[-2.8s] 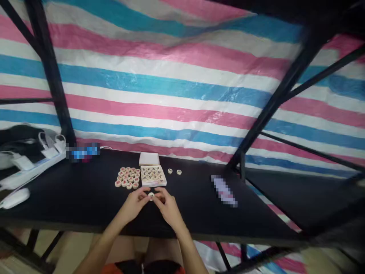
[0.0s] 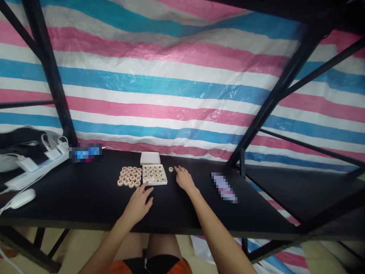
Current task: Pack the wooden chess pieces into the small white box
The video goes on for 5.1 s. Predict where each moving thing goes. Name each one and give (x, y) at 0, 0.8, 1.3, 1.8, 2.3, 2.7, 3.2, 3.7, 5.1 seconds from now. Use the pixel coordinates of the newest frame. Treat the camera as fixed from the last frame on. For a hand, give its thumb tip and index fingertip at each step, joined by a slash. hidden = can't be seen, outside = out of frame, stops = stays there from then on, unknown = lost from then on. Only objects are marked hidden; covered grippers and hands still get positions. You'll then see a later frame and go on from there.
round wooden chess piece with black character: (179, 169) (152, 190) (154, 193) (152, 194) (154, 193) (153, 192) (153, 192) (154, 194) (153, 181)
left hand: (151, 197)/(155, 189) (151, 191)/(153, 196) (152, 194)/(155, 198) (151, 191)/(151, 198) (152, 194)/(155, 197) (151, 193)/(154, 190) (151, 195)/(153, 194) (152, 195)/(155, 193) (149, 195)/(152, 186)
right hand: (179, 175)/(175, 168) (155, 194)/(152, 194) (153, 197)/(151, 190) (155, 194)/(152, 190) (155, 193)/(154, 194) (156, 193)/(154, 193) (154, 195)/(154, 192) (155, 197)/(155, 192) (154, 180)/(154, 178)

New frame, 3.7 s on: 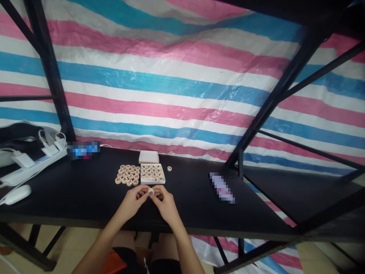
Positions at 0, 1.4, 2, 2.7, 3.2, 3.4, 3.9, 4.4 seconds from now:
round wooden chess piece with black character: (151, 192) (151, 179) stops
round wooden chess piece with black character: (169, 168) (169, 168) (169, 168) (159, 183) (150, 193) (149, 193) (152, 191) (152, 190)
right hand: (152, 195)/(152, 191) (152, 179)/(152, 176) (157, 175)/(154, 174) (158, 184)/(158, 180) (148, 195)/(148, 191) (150, 193)/(147, 189) (152, 194)/(150, 194) (154, 196)/(151, 193)

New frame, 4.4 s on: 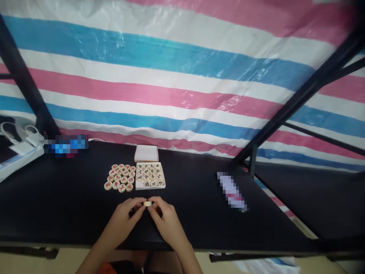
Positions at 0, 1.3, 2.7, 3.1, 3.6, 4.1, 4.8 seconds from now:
round wooden chess piece with black character: (148, 204) (148, 201) (140, 184) stops
round wooden chess piece with red character: (108, 186) (108, 186) (114, 199) (148, 203) (149, 205) (150, 204) (149, 208)
left hand: (145, 206)/(150, 202) (145, 203)/(148, 200) (117, 201)/(119, 202) (146, 206)/(151, 209) (146, 205)/(151, 203) (146, 208)/(153, 203) (147, 210)/(153, 202)

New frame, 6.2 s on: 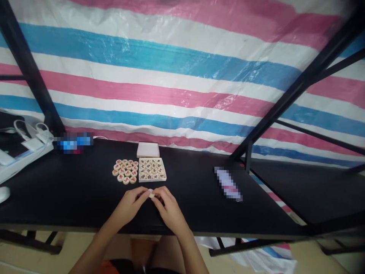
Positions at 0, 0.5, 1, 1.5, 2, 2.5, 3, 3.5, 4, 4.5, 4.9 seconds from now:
round wooden chess piece with red character: (151, 193) (151, 197) (159, 160) stops
round wooden chess piece with red character: (126, 180) (126, 180) (126, 180) (126, 180) (127, 181) (145, 197) (149, 195) stops
left hand: (150, 192)/(153, 197) (148, 198)/(153, 198) (146, 197)/(152, 184) (145, 197)/(150, 188) (123, 187)/(126, 182) (144, 198)/(147, 198) (148, 197)/(152, 190) (150, 199)/(153, 195) (148, 198)/(151, 196) (149, 202)/(155, 197) (150, 200)/(155, 197)
right hand: (155, 198)/(151, 197) (152, 200)/(151, 195) (160, 162)/(158, 161) (164, 165)/(161, 159) (163, 195)/(158, 194) (152, 197)/(148, 192) (152, 196)/(148, 194) (152, 198)/(149, 195) (154, 196)/(149, 193) (153, 195)/(150, 199) (152, 198)/(148, 195)

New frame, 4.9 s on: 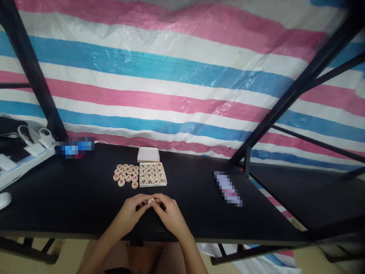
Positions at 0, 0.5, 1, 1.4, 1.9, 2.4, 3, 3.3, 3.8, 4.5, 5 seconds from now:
round wooden chess piece with red character: (151, 201) (152, 194) (158, 164) (156, 165) (156, 168) (156, 166) stops
round wooden chess piece with red character: (135, 185) (135, 185) (135, 185) (135, 185) (135, 185) (135, 185) (135, 186) (150, 201) stops
left hand: (151, 204)/(156, 202) (144, 199)/(148, 196) (147, 205)/(154, 201) (148, 206)/(154, 204) (148, 206)/(154, 206) (148, 205)/(154, 205) (133, 193)/(131, 187) (146, 203)/(149, 205) (149, 204)/(152, 197) (151, 204)/(155, 205) (150, 203)/(156, 200)
right hand: (153, 202)/(149, 200) (156, 194)/(153, 194) (158, 164)/(157, 166) (158, 163)/(159, 165) (159, 172)/(155, 170) (159, 170)/(155, 167) (156, 204)/(149, 200) (155, 202)/(151, 197) stops

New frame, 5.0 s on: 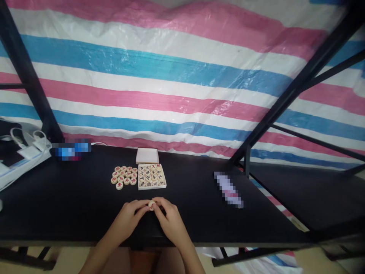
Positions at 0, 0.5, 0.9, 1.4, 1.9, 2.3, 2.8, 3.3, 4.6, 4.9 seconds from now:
round wooden chess piece with red character: (151, 205) (151, 205) (150, 203) (157, 167) (149, 165) (146, 166) stops
round wooden chess piece with red character: (119, 185) (119, 185) (119, 185) (119, 185) (119, 185) (119, 185) (119, 185) (119, 191) (148, 204) (148, 205)
left hand: (148, 206)/(155, 203) (149, 206)/(155, 203) (149, 204)/(154, 202) (144, 204)/(149, 194) (146, 207)/(153, 199) (146, 207)/(154, 203) (137, 201)/(144, 198) (119, 195)/(120, 192) (147, 206)/(151, 203) (148, 207)/(152, 204)
right hand: (154, 204)/(151, 202) (155, 205)/(150, 200) (155, 208)/(149, 201) (157, 168)/(155, 168) (149, 164)/(151, 164) (147, 167)/(147, 167) (159, 181)/(151, 177) (155, 207)/(150, 207) (152, 204)/(149, 202) (151, 202)/(149, 204)

